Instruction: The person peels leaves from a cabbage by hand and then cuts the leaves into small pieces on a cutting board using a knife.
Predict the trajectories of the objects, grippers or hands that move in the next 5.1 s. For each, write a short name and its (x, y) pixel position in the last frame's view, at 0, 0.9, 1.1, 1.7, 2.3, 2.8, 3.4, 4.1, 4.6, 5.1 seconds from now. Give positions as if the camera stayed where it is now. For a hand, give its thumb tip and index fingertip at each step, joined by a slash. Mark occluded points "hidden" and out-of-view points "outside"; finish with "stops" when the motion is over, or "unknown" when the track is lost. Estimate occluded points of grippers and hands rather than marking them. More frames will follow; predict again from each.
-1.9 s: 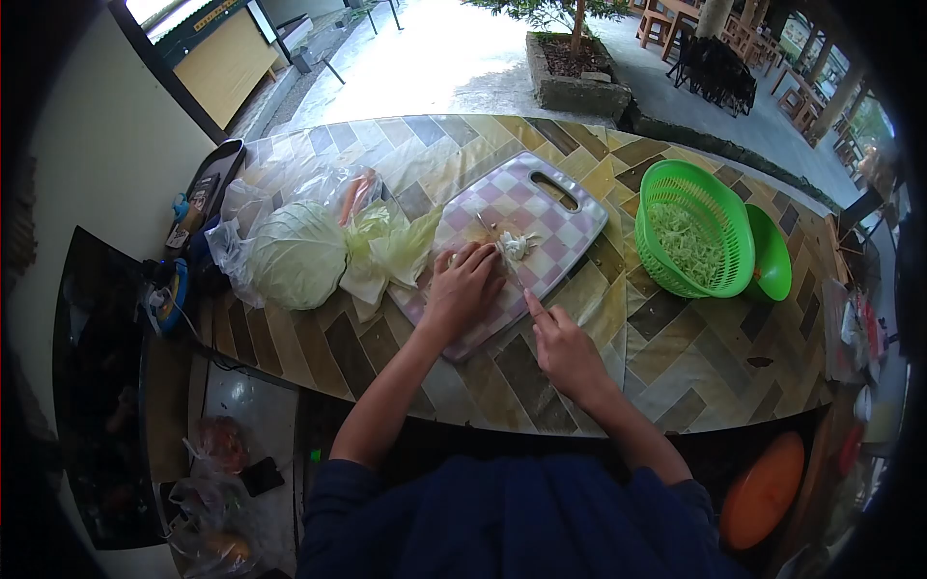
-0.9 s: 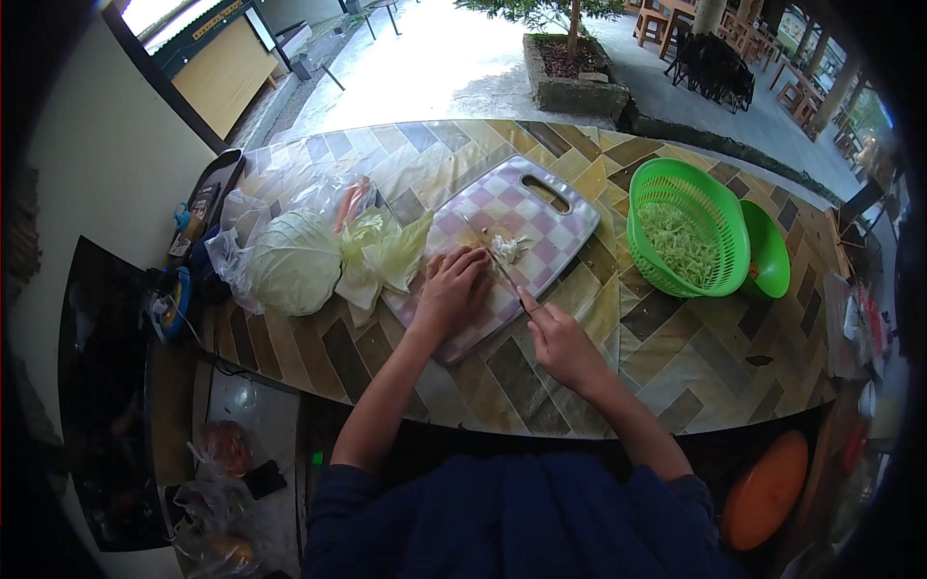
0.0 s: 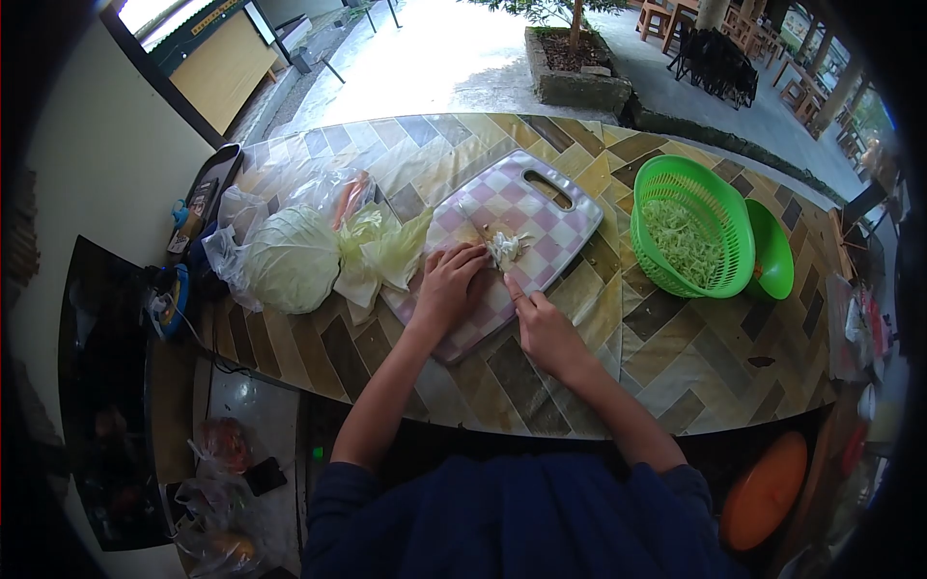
kitchen knife with wooden handle: (505, 275) (503, 287) (501, 283) (511, 276) (508, 285) (505, 284) (499, 277) (510, 284) (509, 294) (511, 299)
right hand: (521, 318)/(509, 275) (518, 341)/(511, 295) (518, 343)/(509, 295) (523, 320)/(517, 276) (519, 331)/(517, 286) (514, 332)/(511, 287) (507, 321)/(505, 279) (522, 328)/(518, 284) (520, 339)/(518, 296) (526, 345)/(523, 303)

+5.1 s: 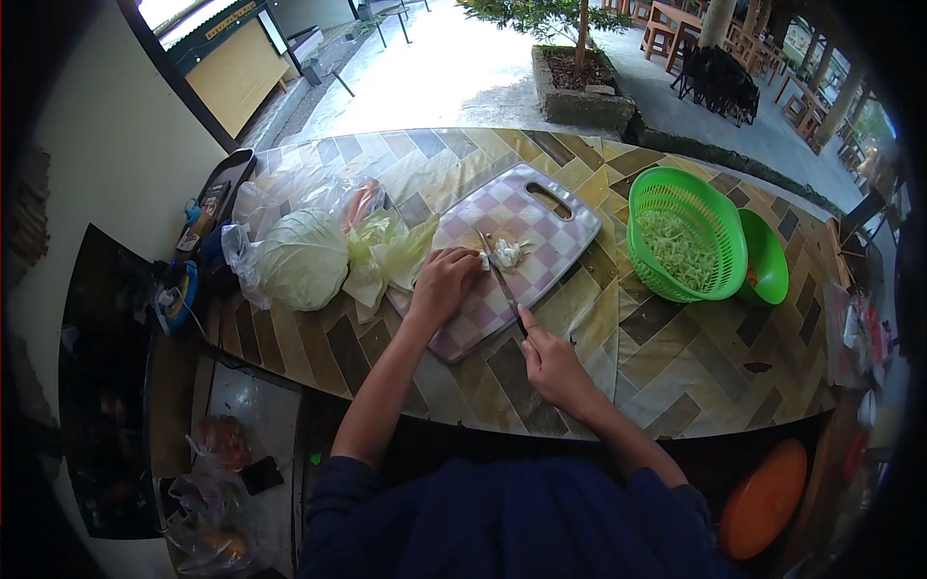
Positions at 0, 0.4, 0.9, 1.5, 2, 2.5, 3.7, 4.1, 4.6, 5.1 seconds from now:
left hand: (478, 272)/(479, 262) (479, 271)/(478, 263) (475, 274)/(477, 262) (480, 272)/(478, 264) (477, 274)/(477, 264) (477, 274)/(477, 264) (477, 282)/(481, 263) (465, 281)/(478, 263) stops
right hand: (525, 344)/(522, 304) (524, 340)/(519, 300) (522, 336)/(512, 296) (531, 328)/(523, 287) (523, 336)/(514, 294) (520, 326)/(509, 286) (508, 337)/(505, 293) (517, 331)/(513, 291) (521, 330)/(516, 291) (527, 333)/(516, 304)

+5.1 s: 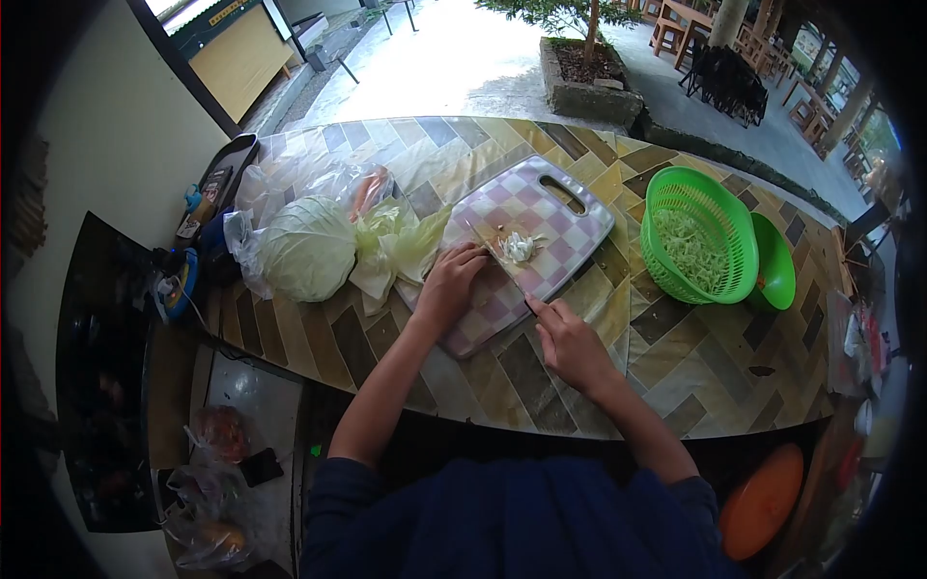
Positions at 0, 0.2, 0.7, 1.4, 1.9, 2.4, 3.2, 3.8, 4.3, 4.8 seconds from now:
kitchen knife with wooden handle: (521, 292) (522, 290) (524, 287) (511, 290) (514, 287) (511, 289) (503, 274) (512, 288) (506, 276) (517, 282)
right hand: (541, 330)/(531, 300) (540, 322)/(529, 291) (542, 324)/(534, 291) (522, 338)/(515, 296) (527, 329)/(521, 292) (521, 329)/(519, 291) (514, 320)/(508, 280) (526, 330)/(519, 294) (516, 313)/(509, 274) (530, 320)/(524, 284)

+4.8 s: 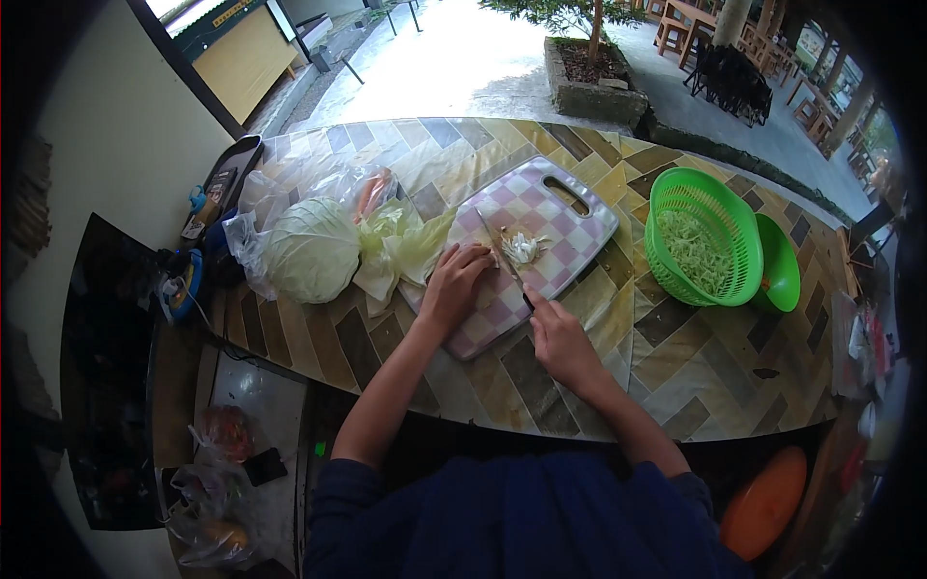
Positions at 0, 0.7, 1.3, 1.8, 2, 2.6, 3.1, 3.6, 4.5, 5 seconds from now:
right hand: (533, 322)/(527, 286) (531, 329)/(519, 291) (534, 320)/(524, 284) (526, 333)/(519, 295) (523, 338)/(515, 299) (530, 334)/(521, 296) (529, 331)/(520, 293) (525, 327)/(516, 288) (522, 331)/(519, 291) (513, 336)/(509, 295)

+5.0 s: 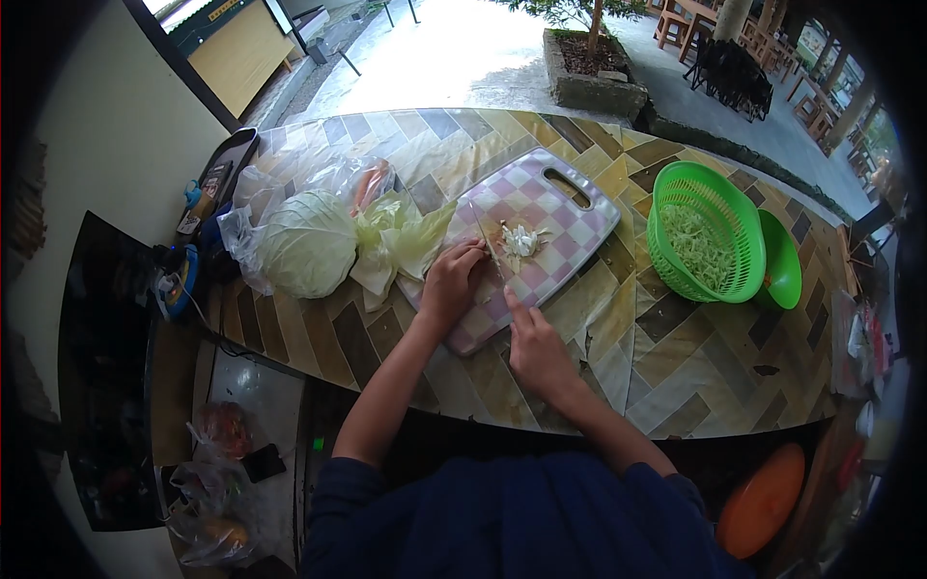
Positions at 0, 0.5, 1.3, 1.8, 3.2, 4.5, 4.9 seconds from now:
kitchen knife with wooden handle: (504, 284) (510, 282) (521, 291) (520, 288) (580, 256) (583, 270) (583, 270)
small folded bunch of cabbage leaf: (482, 249) (485, 249) (488, 251) (489, 250) (481, 266) (489, 308) (489, 306)
left hand: (481, 263)/(483, 253) (483, 261)/(485, 252) (489, 267)/(490, 258) (487, 267)/(489, 256) (474, 254)/(474, 237) (469, 282)/(464, 270) (484, 319)/(478, 308)
right hand: (513, 331)/(509, 290) (522, 327)/(516, 287) (532, 333)/(525, 293) (534, 330)/(525, 290) (579, 297)/(582, 264) (522, 332)/(506, 318) (509, 316)/(505, 305)

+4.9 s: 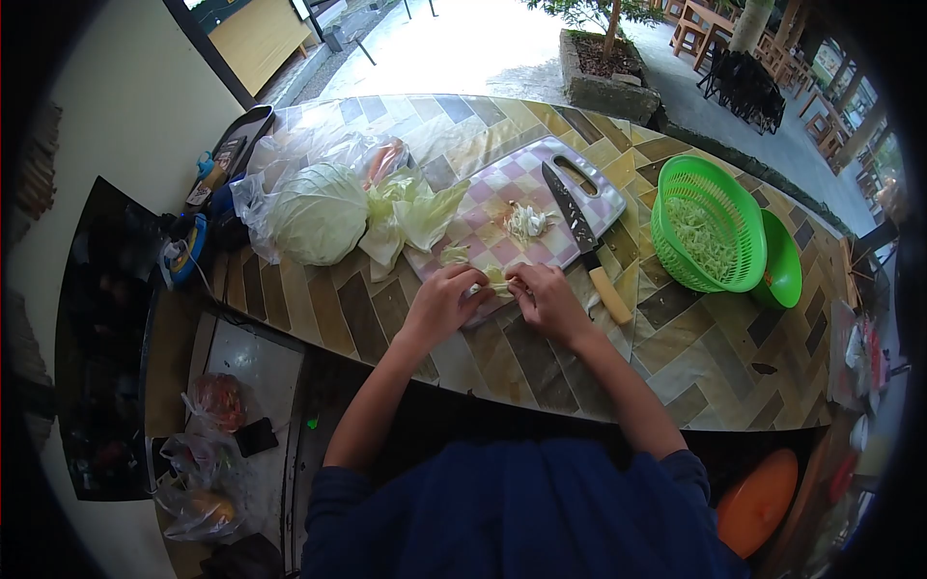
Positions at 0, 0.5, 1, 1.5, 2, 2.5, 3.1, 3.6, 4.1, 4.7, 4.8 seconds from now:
kitchen knife with wooden handle: (588, 250) (588, 250) (588, 250) (588, 250) (588, 250) (588, 250) (589, 238) (531, 257) (510, 253) (515, 247) (514, 246)
small folded bunch of cabbage leaf: (494, 281) (496, 282) (496, 274) (501, 264) (501, 256) (486, 238) (492, 233) stops
left hand: (488, 292)/(483, 281) (491, 288)/(477, 288) (491, 281)/(485, 269) (494, 264)/(493, 250) (489, 248)/(492, 252) (477, 234)/(474, 231) (480, 229)/(488, 218) (491, 250)/(496, 233) stops
right hand: (514, 291)/(510, 279) (509, 290)/(507, 280) (514, 296)/(503, 282) (511, 269)/(512, 248) (514, 267)/(518, 231) (527, 269)/(526, 228) (579, 266)/(586, 238) (534, 282)/(534, 247) (526, 304)/(517, 258) (526, 293)/(519, 256) (525, 295)/(519, 253)

